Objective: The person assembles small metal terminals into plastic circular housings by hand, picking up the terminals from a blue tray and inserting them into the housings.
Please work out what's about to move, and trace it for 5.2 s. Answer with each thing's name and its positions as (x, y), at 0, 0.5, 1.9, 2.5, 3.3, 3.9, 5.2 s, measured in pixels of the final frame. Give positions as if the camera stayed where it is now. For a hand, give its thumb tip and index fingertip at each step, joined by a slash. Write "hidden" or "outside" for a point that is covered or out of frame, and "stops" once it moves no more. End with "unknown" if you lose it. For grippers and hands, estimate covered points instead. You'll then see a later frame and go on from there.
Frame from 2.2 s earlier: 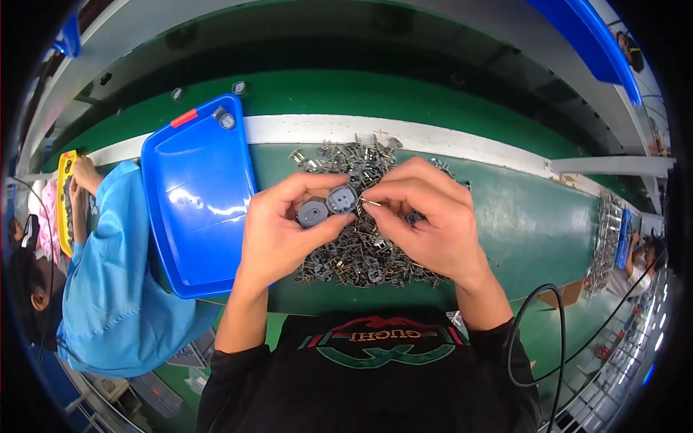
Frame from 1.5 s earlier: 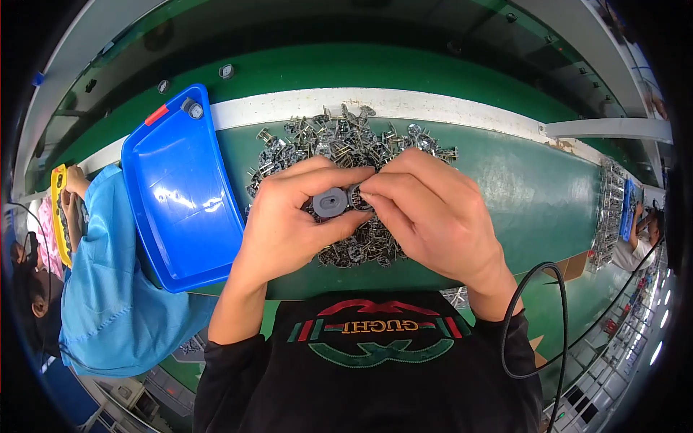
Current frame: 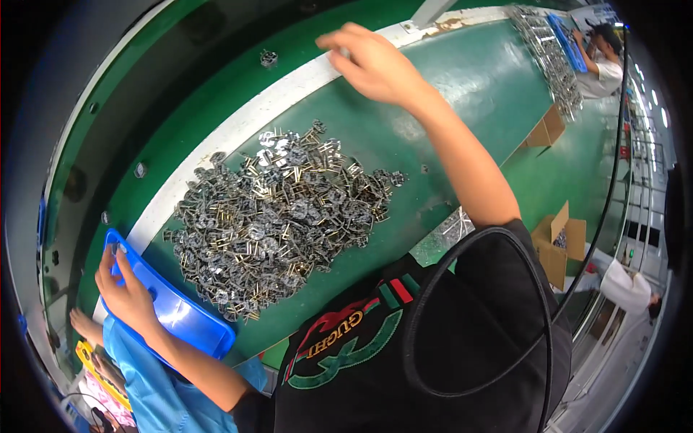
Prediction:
gray round plastic housing: (140, 170) (159, 155) hidden hidden (244, 42) stops
gray round plastic housing: (106, 218) (106, 218) (106, 218) (125, 197) (179, 150) (235, 225) (155, 123)
pronged metal terminal: hidden hidden hidden hidden (282, 120) (218, 218) hidden
left hand: (122, 250)/(109, 244) (163, 161)/(151, 148) (258, 251)/(252, 214) (166, 124)/(161, 119) (176, 164)/(157, 143) (271, 222)/(212, 218) (165, 115)/(161, 116)
right hand: (337, 61)/(326, 49) (417, 181)/(420, 171) (264, 225)/(236, 229) (331, 139)/(316, 121) (285, 126)/(284, 116) (228, 213)/(231, 200) (331, 124)/(315, 119)

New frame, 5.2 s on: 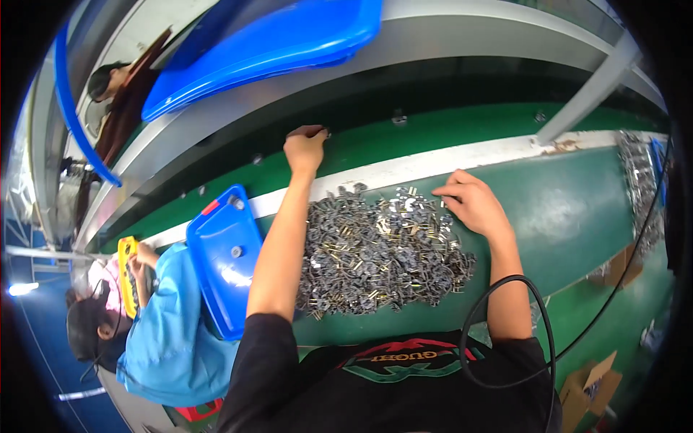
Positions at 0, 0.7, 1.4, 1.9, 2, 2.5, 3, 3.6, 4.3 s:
gray round plastic housing: (326, 134) (348, 128) stops
gray round plastic housing: (258, 159) (290, 155) (354, 259) (332, 254) (336, 247) (313, 133) (385, 121) stops
gray round plastic housing: (201, 191) (201, 191) (201, 191) (201, 191) (201, 191) (201, 191) (201, 191) (305, 192) (337, 234)
pronged metal terminal: hidden (451, 191) (380, 245) (351, 246) hidden hidden hidden hidden hidden
pronged metal terminal: hidden hidden hidden hidden hidden hidden (443, 199) (436, 200) (364, 225)
left hand: (324, 129)/(319, 128) (286, 158)/(281, 151) (366, 261)/(364, 221) (353, 266)/(344, 230) (355, 257)/(348, 224) (303, 136)/(299, 130) (259, 158)/(249, 148) (311, 193)/(311, 175) (355, 242)/(357, 213)
right hand: (449, 200)/(439, 191) (455, 192)/(455, 186) (382, 245)/(384, 238) (361, 243)/(359, 237) (364, 239)/(361, 234) (437, 195)/(428, 188) (454, 190)/(442, 188) (436, 195)/(439, 188) (373, 226)/(374, 220)

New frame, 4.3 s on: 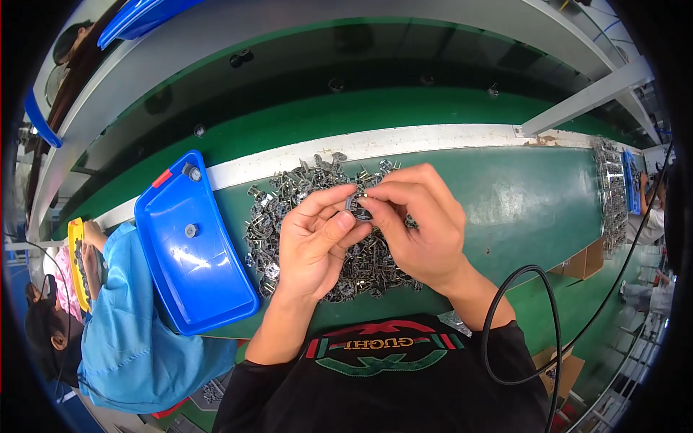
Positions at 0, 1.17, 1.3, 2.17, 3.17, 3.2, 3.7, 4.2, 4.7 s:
gray round plastic housing: (357, 206) (345, 81) stops
gray round plastic housing: (199, 130) hidden hidden (369, 188) (407, 196) (409, 196) (315, 102) (387, 92) (387, 92)
gray round plastic housing: (236, 61) (236, 61) (236, 61) (236, 61) (236, 61) (236, 61) (236, 61) (236, 61) (385, 29)
left hand: (348, 219)/(350, 183) (229, 107)/(220, 101) (228, 119)/(222, 109) (360, 209)/(355, 182) (365, 211)/(359, 189) (360, 207)/(355, 187) (285, 104)/(281, 101) (336, 39)/(332, 32) (341, 38)/(333, 32)
right hand: (371, 199)/(377, 191) (428, 176)/(423, 161) (432, 168)/(425, 155) (389, 202)/(379, 187) (381, 214)/(379, 178) (381, 215)/(377, 179) (438, 200)/(428, 188) (435, 205)/(434, 197) (438, 193)/(440, 190)

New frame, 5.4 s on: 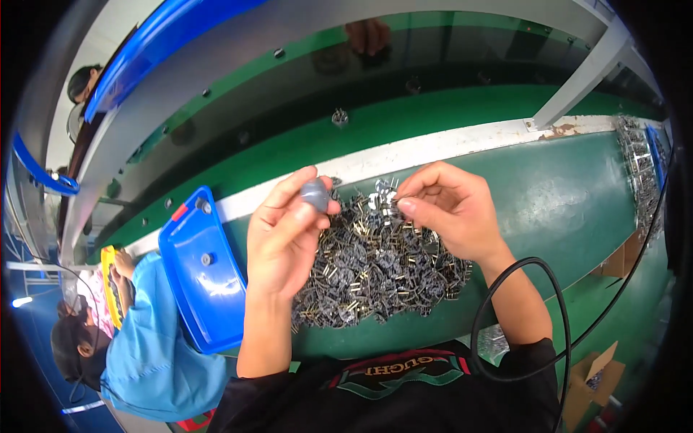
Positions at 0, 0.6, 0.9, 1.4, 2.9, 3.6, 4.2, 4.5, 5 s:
gray round plastic housing: (314, 196) (353, 202) (365, 217) (357, 225) (356, 234) (328, 189) (323, 119) (341, 116) (396, 107)
gray round plastic housing: (244, 137) (244, 137) (244, 137) (244, 137) (244, 137) (244, 137) (244, 137) (403, 92) (398, 135)
pronged metal terminal: (394, 202) (362, 214) (359, 217) (363, 231) (362, 235) hidden hidden hidden hidden
left hand: (307, 205)/(309, 166) (347, 236)/(327, 189) (354, 248)/(335, 199) (366, 252)/(335, 208) (362, 257)/(342, 216) (321, 192)/(316, 170) (323, 104)/(319, 95) (362, 98)/(363, 84) (354, 174)/(362, 162)
right hand: (403, 208)/(404, 194) (372, 214)/(372, 200) (371, 217)/(371, 201) (375, 227)/(380, 217) (375, 228)/(380, 225) (415, 188)/(405, 159) (413, 203)/(406, 189) (405, 202)/(402, 193) (420, 194)/(415, 184)

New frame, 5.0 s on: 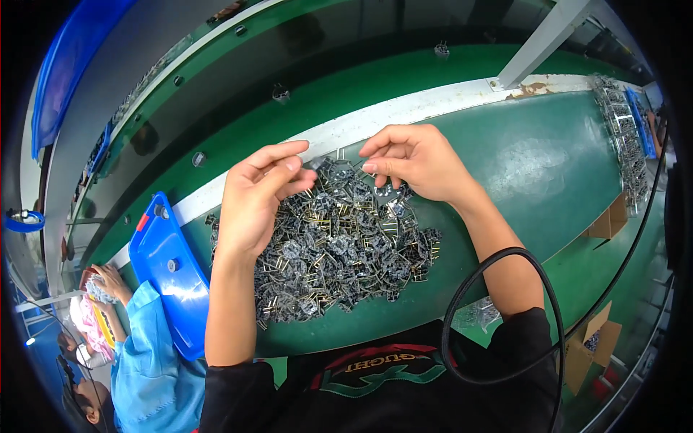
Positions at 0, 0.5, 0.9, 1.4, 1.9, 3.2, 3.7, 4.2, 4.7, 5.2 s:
gray round plastic housing: (310, 107) (312, 161) (334, 158) (287, 205) (273, 254) hidden hidden (288, 87) stops
gray round plastic housing: (199, 159) (199, 159) (199, 159) (199, 159) (199, 159) (199, 159) (294, 104) (333, 180) (346, 179) (346, 186)
pronged metal terminal: (366, 166) (366, 161) (341, 192) (332, 207) (320, 227) hidden hidden hidden hidden hidden
pronged metal terminal: hidden hidden hidden hidden hidden hidden (362, 162) (345, 178) (345, 180) (344, 189)
left hand: (290, 158)/(299, 143) (317, 167)/(309, 150) (314, 158)/(307, 160) (291, 198)/(311, 172) (304, 243)/(301, 202) (255, 95)/(251, 91) (299, 117)/(294, 99) (340, 197)/(342, 167) (338, 200)/(345, 167) (333, 213)/(342, 175)
right hand: (369, 169)/(363, 159) (372, 160)/(370, 155) (352, 188)/(355, 179) (366, 219)/(362, 208) (336, 221)/(333, 217) (353, 152)/(352, 139) (367, 160)/(370, 152) (358, 179)/(341, 160) (356, 190)/(348, 164) (352, 187)/(342, 166)

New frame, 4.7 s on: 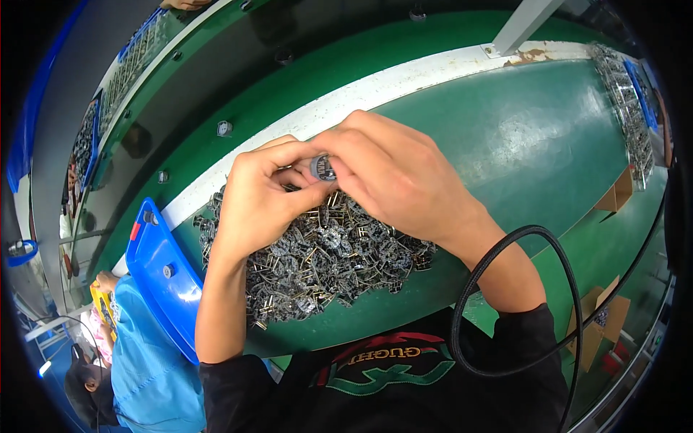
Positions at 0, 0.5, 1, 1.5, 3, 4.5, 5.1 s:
gray round plastic housing: (323, 168) (327, 173) (236, 114) hidden (326, 45) stops
gray round plastic housing: (224, 129) (224, 129) (224, 129) hidden (322, 146) (243, 96) (243, 96)
gray round plastic housing: (162, 176) (162, 176) (162, 176) (162, 176) (162, 176) (270, 195) (287, 200)
pronged metal terminal: hidden hidden hidden hidden hidden (338, 166) (321, 188)
left hand: (326, 188)/(330, 151) (320, 203)/(327, 160) (232, 116)/(236, 104) (256, 102)/(257, 76) (316, 148)/(319, 121) (300, 174)/(314, 146) (315, 197)/(311, 159)
right hand: (342, 176)/(329, 148) (337, 174)/(321, 152) (368, 134)/(355, 122) (367, 163)/(361, 155) (351, 147)/(335, 125) (350, 159)/(331, 140) (340, 174)/(316, 157)

